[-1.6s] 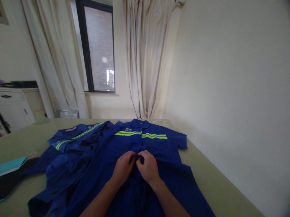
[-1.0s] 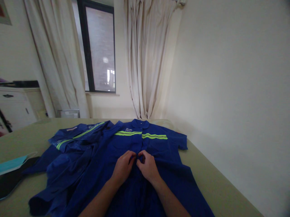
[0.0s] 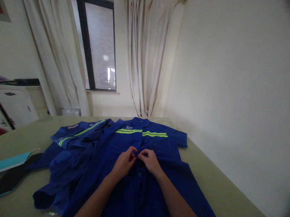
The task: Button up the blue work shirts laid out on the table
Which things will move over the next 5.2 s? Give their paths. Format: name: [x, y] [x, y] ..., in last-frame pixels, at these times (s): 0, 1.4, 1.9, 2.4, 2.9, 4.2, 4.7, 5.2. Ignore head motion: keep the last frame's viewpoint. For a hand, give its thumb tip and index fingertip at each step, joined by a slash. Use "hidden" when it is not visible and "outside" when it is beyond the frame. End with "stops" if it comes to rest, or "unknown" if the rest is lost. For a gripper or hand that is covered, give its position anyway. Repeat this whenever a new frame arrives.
left hand: [135, 157]/[137, 153] [141, 156]/[144, 150] [141, 155]/[143, 151] [138, 156]/[143, 150] [137, 153]/[141, 153] [139, 151]/[142, 149] [139, 154]/[143, 152] [140, 158]/[142, 150]
right hand: [139, 155]/[139, 156] [154, 146]/[151, 147] [158, 143]/[156, 146] [148, 147]/[149, 147] [141, 153]/[144, 153] [143, 154]/[142, 153] [143, 152]/[143, 153] [145, 152]/[144, 150]

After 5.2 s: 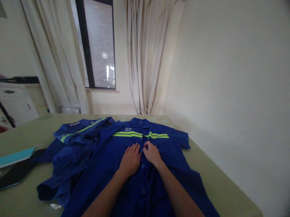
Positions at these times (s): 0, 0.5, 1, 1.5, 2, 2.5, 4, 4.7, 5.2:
left hand: [140, 154]/[141, 146] [140, 148]/[139, 149] [141, 143]/[144, 146] [140, 145]/[142, 143] [141, 143]/[142, 144] [142, 144]/[141, 146] [137, 148]/[141, 148] stops
right hand: [145, 148]/[144, 146] [152, 141]/[152, 139] [147, 140]/[147, 138] [147, 143]/[145, 141] [147, 143]/[144, 142] [148, 140]/[144, 141] [142, 147]/[140, 147] [142, 146]/[141, 148] [142, 145]/[142, 146]

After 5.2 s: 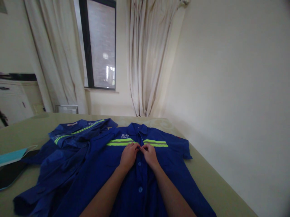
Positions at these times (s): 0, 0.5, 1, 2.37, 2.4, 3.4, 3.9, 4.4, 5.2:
blue work shirt with reflective stripes: [140, 180] [141, 182] [139, 187] [140, 184] stops
left hand: [137, 149]/[140, 149] [136, 154]/[136, 146] [134, 156]/[136, 153] [136, 146]/[138, 146] [136, 146]/[138, 146] [136, 146]/[139, 145] [139, 144]/[139, 145] [136, 146]/[139, 143] [138, 143]/[139, 146]

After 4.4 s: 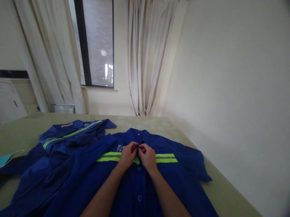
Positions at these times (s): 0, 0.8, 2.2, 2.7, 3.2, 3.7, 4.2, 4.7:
blue work shirt with reflective stripes: [140, 192] [140, 192] [140, 192] [140, 193] [140, 193] [141, 193] [144, 184] [139, 176]
left hand: [136, 149]/[139, 146] [139, 146]/[139, 148] [138, 147]/[139, 147] [138, 147]/[139, 148] [136, 148]/[136, 149] [137, 148]/[139, 149] [137, 164]/[140, 153] [134, 160]/[138, 153]
right hand: [140, 149]/[138, 147] [140, 148]/[139, 146] [141, 148]/[139, 148] [141, 148]/[139, 149] [140, 149]/[139, 150] [146, 147]/[143, 146] [141, 140]/[141, 134] [137, 171]/[137, 157]

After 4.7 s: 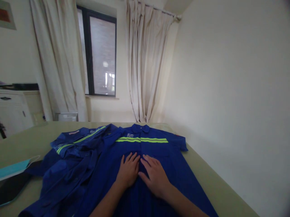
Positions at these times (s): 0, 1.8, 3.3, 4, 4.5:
right hand: [141, 172]/[140, 159] [136, 161]/[141, 151] [139, 160]/[141, 152] [190, 144]/[195, 146] unknown

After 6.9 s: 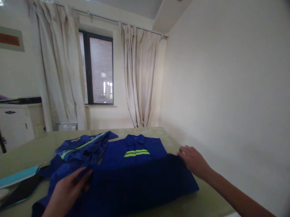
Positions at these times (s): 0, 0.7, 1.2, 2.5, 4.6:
blue work shirt with reflective stripes: [138, 172] [137, 159] [138, 180] [156, 153] [159, 146]
blue work shirt with reflective stripes: [75, 162] [75, 162] [75, 162] [75, 162] [130, 175]
right hand: [185, 154]/[180, 155] [165, 169]/[163, 172] [170, 154]/[172, 151] [145, 162]/[145, 154] unknown

